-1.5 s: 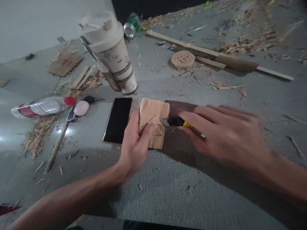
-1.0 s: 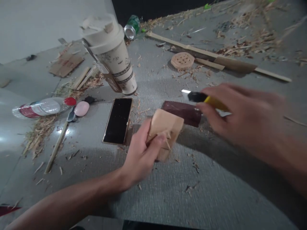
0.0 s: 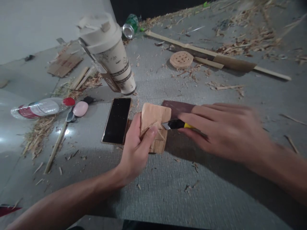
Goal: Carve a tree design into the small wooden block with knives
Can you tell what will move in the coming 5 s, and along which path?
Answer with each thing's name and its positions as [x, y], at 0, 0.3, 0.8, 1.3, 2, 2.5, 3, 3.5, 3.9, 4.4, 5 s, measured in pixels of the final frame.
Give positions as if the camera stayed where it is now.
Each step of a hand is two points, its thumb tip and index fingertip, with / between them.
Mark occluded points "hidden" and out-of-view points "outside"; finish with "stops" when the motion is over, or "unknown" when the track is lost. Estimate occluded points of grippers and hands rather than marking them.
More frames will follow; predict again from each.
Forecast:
small wooden block with carved tree: [155, 127] [155, 127] [156, 128] [156, 128] [156, 127] [156, 127] [152, 125] [147, 123] [151, 124] [150, 124] [149, 122]
yellow and black utility knife: [185, 125] [186, 120] [187, 123] [187, 123] [187, 122] [187, 122] [187, 122] [181, 135] [178, 143] [179, 137] [180, 138]
left hand: [156, 124]/[156, 121] [157, 123]/[157, 119] [158, 123]/[156, 120] [157, 121]/[156, 120] [157, 121]/[155, 120] [157, 122]/[155, 120] [151, 120]/[150, 116] [143, 116]/[143, 113] [148, 119]/[147, 117] stops
right hand: [183, 125]/[183, 123] [184, 121]/[182, 119] [186, 122]/[183, 121] [186, 122]/[183, 121] [186, 123]/[184, 121] [185, 123]/[183, 120] [185, 122]/[184, 120] [179, 137]/[180, 135] [175, 145]/[176, 142] [176, 139]/[176, 136] [176, 140]/[177, 137]

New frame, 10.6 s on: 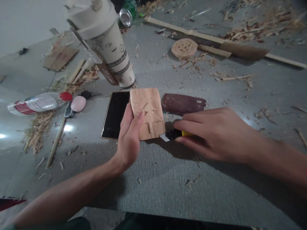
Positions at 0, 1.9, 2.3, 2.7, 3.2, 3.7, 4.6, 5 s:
small wooden block with carved tree: [148, 114] [148, 114] [148, 114] [148, 114] [148, 113] [148, 113] [154, 119] [154, 120]
yellow and black utility knife: [182, 134] [182, 133] [182, 133] [182, 132] [182, 132] [183, 132] [187, 124] [186, 124]
left hand: [142, 109]/[146, 103] [144, 110]/[147, 100] [146, 110]/[147, 102] [145, 110]/[146, 101] [144, 110]/[146, 98] [144, 110]/[147, 98] [150, 117]/[155, 108] [150, 119]/[153, 109]
right hand: [177, 137]/[176, 132] [177, 136]/[179, 133] [178, 135]/[178, 133] [178, 135]/[179, 133] [177, 136]/[177, 132] [177, 135]/[177, 132] [181, 129]/[181, 126] [182, 127]/[183, 125]

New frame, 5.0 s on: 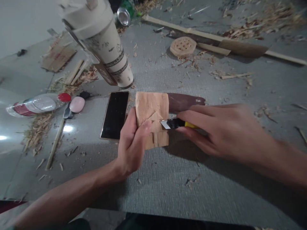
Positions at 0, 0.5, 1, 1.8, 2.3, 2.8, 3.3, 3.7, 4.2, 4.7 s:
small wooden block with carved tree: [153, 119] [153, 119] [153, 119] [155, 121] [153, 120] [155, 121] [156, 122] [159, 126] [161, 127] [153, 121]
yellow and black utility knife: [185, 124] [184, 121] [185, 124] [182, 127] [186, 125] [183, 125] [182, 125] [184, 130] [186, 133] [185, 130]
left hand: [148, 119]/[151, 109] [147, 114]/[153, 112] [148, 115]/[155, 113] [152, 118]/[155, 117] [146, 116]/[153, 108] [150, 116]/[155, 110] [153, 118]/[156, 119] [157, 122]/[160, 123] [159, 122]/[162, 123] [146, 116]/[153, 109]
right hand: [180, 127]/[183, 125] [180, 123]/[185, 121] [181, 129]/[188, 129] [179, 128]/[190, 136] [179, 125]/[205, 143] [177, 125]/[198, 139] [178, 124]/[197, 139] [177, 126]/[205, 144] [179, 131]/[204, 148] [176, 130]/[205, 147]

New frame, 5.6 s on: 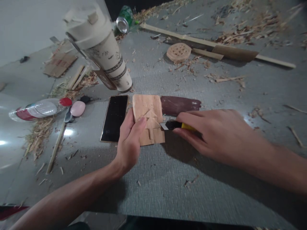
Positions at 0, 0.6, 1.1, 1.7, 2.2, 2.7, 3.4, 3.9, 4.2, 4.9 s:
small wooden block with carved tree: [149, 120] [149, 120] [156, 125] [151, 122] [151, 121] [152, 122] [156, 127] [152, 122] stops
yellow and black utility knife: [182, 125] [183, 123] [189, 113] [184, 127] [184, 125] [185, 120] [190, 113] [186, 120] stops
left hand: [146, 115]/[149, 109] [145, 115]/[150, 110] [152, 120]/[157, 117] [145, 118]/[151, 111] [144, 116]/[152, 111] [148, 118]/[154, 113] [154, 121]/[158, 118] [147, 118]/[152, 111] [147, 118]/[153, 111] [149, 117]/[153, 111]
right hand: [176, 128]/[186, 131] [177, 127]/[185, 129] [182, 115]/[186, 116] [178, 130]/[185, 131] [178, 127]/[186, 128] [180, 122]/[184, 122] [184, 116]/[184, 112] [181, 122]/[184, 122] stops

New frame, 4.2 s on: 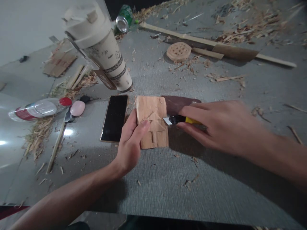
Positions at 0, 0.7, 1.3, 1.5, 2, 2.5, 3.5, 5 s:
small wooden block with carved tree: [153, 122] [152, 121] [152, 121] [152, 121] [152, 121] [150, 121] [146, 119] [147, 121]
yellow and black utility knife: [186, 119] [186, 118] [185, 118] [186, 118] [188, 119] [183, 134] [178, 133] [175, 134]
left hand: [147, 118]/[153, 110] [149, 117]/[153, 111] [149, 117]/[153, 111] [150, 118]/[154, 112] [147, 118]/[151, 111] [146, 118]/[150, 109] [142, 114]/[145, 105] [142, 116]/[148, 110]
right hand: [181, 122]/[185, 123] [180, 120]/[184, 121] [180, 120]/[185, 120] [180, 120]/[185, 120] [182, 121]/[184, 120] [177, 138]/[184, 136] [172, 135]/[179, 137] [170, 135]/[176, 137]

